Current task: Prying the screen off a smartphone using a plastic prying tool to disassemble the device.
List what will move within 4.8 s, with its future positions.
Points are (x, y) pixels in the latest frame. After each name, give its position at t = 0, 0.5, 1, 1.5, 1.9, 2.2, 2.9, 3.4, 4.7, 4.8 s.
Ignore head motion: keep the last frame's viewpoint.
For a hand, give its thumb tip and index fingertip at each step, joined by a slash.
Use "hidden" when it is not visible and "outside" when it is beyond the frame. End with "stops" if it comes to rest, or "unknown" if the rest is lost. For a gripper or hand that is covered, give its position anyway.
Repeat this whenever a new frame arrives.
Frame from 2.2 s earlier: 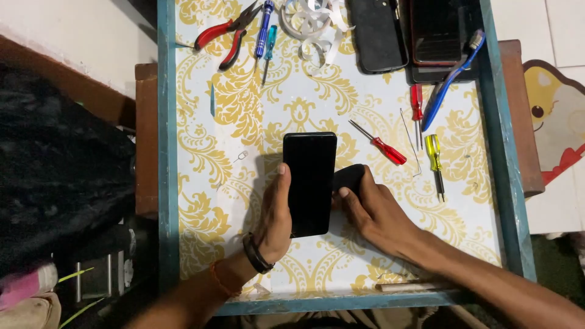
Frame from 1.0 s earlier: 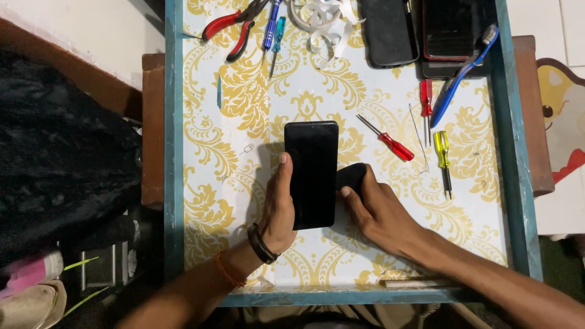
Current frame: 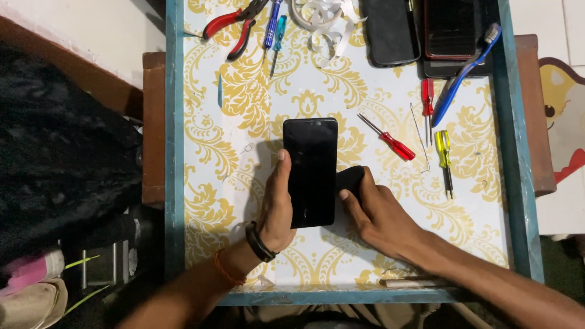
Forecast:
black smartphone: (310, 172) (309, 169) (262, 116) (268, 124) (269, 128) (274, 133) (283, 144) (283, 148) (291, 148) (290, 148)
black plastic prying tool: (351, 182) (348, 186) (297, 267) (356, 183) (347, 185) (335, 198) (319, 225) (358, 182) (359, 188) (359, 187)
left hand: (279, 156)/(296, 141) (278, 150)/(297, 137) (223, 109)/(274, 92) (230, 115)/(292, 109) (232, 120)/(290, 114) (237, 126)/(297, 122) (248, 137)/(309, 135) (250, 130)/(298, 134) (271, 133)/(287, 127) (269, 134)/(288, 123)
right hand: (345, 194)/(350, 192) (343, 194)/(348, 195) (303, 276)/(302, 250) (351, 182)/(350, 184) (341, 185)/(339, 190) (327, 197)/(326, 216) (310, 220)/(313, 237) (331, 200)/(337, 173) (343, 193)/(331, 173) (339, 192)/(332, 172)

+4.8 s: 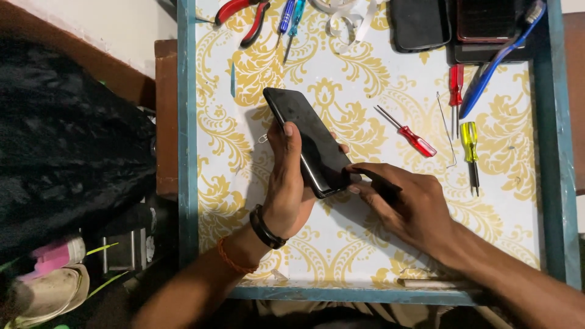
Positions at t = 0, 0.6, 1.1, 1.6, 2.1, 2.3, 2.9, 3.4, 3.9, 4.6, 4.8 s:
black smartphone: (308, 143) (309, 134) (310, 132) (314, 122) (332, 139) (335, 143) (374, 191) (371, 192) (373, 186) (363, 189) (358, 192)
black plastic prying tool: (382, 185) (390, 168) (397, 167) (394, 153) (399, 153) (404, 152) (485, 197) (475, 198) (462, 202) (440, 188) (436, 185)
left hand: (286, 128)/(305, 115) (307, 133)/(292, 104) (306, 133)/(291, 102) (290, 129)/(335, 107) (298, 133)/(359, 141) (300, 138)/(362, 139) (335, 228)/(368, 195) (339, 228)/(371, 195) (346, 215)/(380, 184) (351, 204)/(383, 176) (351, 201)/(382, 175)
right hand: (359, 190)/(353, 168) (360, 174)/(359, 155) (368, 169)/(357, 153) (390, 150)/(377, 144) (392, 162)/(386, 156) (399, 160)/(385, 149) (491, 214)/(471, 174) (490, 196)/(460, 175) (490, 217)/(438, 177) (489, 175)/(428, 169) (454, 173)/(422, 168)

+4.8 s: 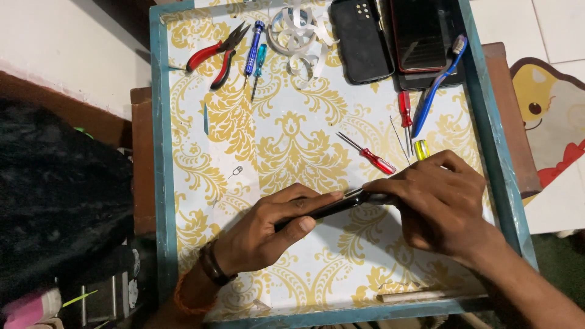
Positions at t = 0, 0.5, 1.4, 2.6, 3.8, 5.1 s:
black smartphone: (317, 212) (291, 193) (266, 171) (278, 182) (271, 168) (276, 153)
black plastic prying tool: (381, 199) (364, 163) (340, 206) (345, 214) (331, 196) (339, 182)
left hand: (310, 221)/(338, 195) (269, 193)/(270, 179) (265, 166)/(247, 159) (289, 181)/(251, 168) (328, 203)/(275, 182) (240, 162)/(291, 135)
right hand: (393, 188)/(369, 186) (358, 173)/(366, 186) (333, 214)/(330, 198) (335, 220)/(340, 209) (347, 215)/(345, 208) (351, 195)/(350, 196)

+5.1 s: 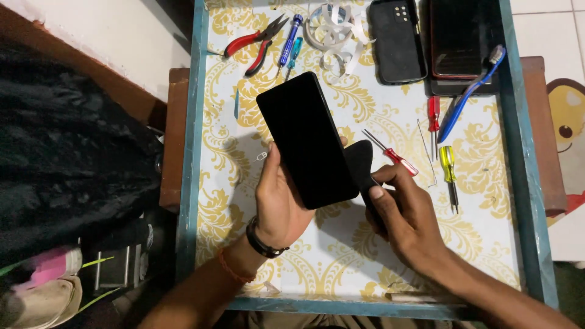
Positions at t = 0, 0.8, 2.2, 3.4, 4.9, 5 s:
black smartphone: (307, 141) (315, 153) (328, 169) (327, 168) (334, 169) (334, 169)
black plastic prying tool: (364, 176) (363, 177) (371, 170) (369, 164) (398, 145) (400, 145)
left hand: (273, 145)/(323, 125) (281, 157)/(348, 137) (295, 169)/(364, 179) (300, 167)/(353, 159) (303, 144)/(366, 169) (303, 144)/(367, 168)
right hand: (375, 190)/(374, 192) (377, 192)/(371, 193) (387, 178)/(383, 182) (373, 174)/(369, 187) (404, 157)/(405, 162) (405, 158)/(406, 163)

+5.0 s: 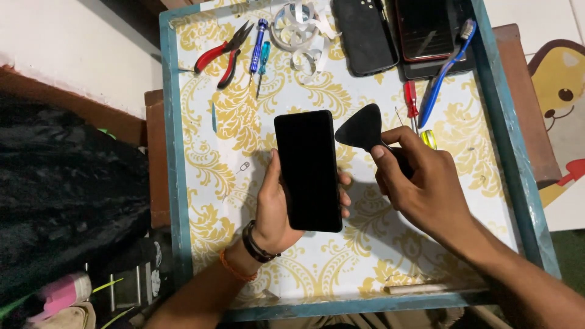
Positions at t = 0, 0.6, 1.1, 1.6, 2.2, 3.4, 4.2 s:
black smartphone: (308, 171) (309, 172) (300, 178) (261, 154) (252, 154) (233, 155) (233, 155)
black plastic prying tool: (370, 138) (360, 163) (365, 175) (351, 206) (345, 221) (335, 203) (335, 225)
left hand: (274, 150)/(341, 165) (275, 155)/(341, 165) (268, 155)/(329, 182) (229, 146)/(283, 155) (215, 149)/(280, 160) (190, 168)/(260, 143) (190, 158)/(260, 152)
right hand: (375, 150)/(380, 155) (363, 180)/(364, 170) (374, 198)/(374, 178) (359, 225)/(366, 220) (351, 237)/(358, 232) (336, 218)/(345, 218) (337, 238)/(347, 241)

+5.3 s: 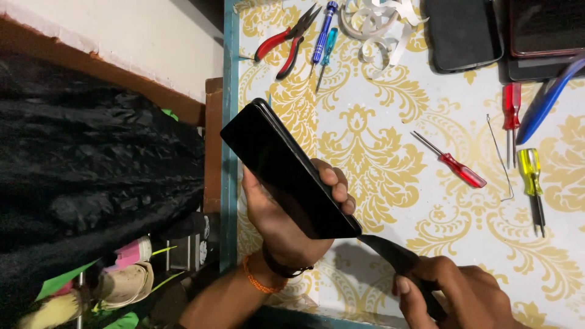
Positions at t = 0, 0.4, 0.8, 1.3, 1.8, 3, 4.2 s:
black smartphone: (289, 171) (285, 169) (280, 171) (286, 169) (277, 176) (287, 168) (316, 177)
black plastic prying tool: (402, 260) (405, 257) (399, 251) (397, 258) (398, 249) (399, 255) (386, 218)
left hand: (245, 163)/(325, 175) (240, 170)/(319, 167) (233, 176)/(318, 167) (240, 164)/(321, 175) (231, 188)/(322, 173) (244, 158)/(291, 122) (270, 175)/(344, 161)
right hand: (404, 277)/(413, 274) (405, 270)/(418, 275) (396, 272)/(411, 276) (395, 276)/(409, 277) (397, 270)/(410, 267) (400, 275)/(411, 273) (395, 239)/(393, 229)

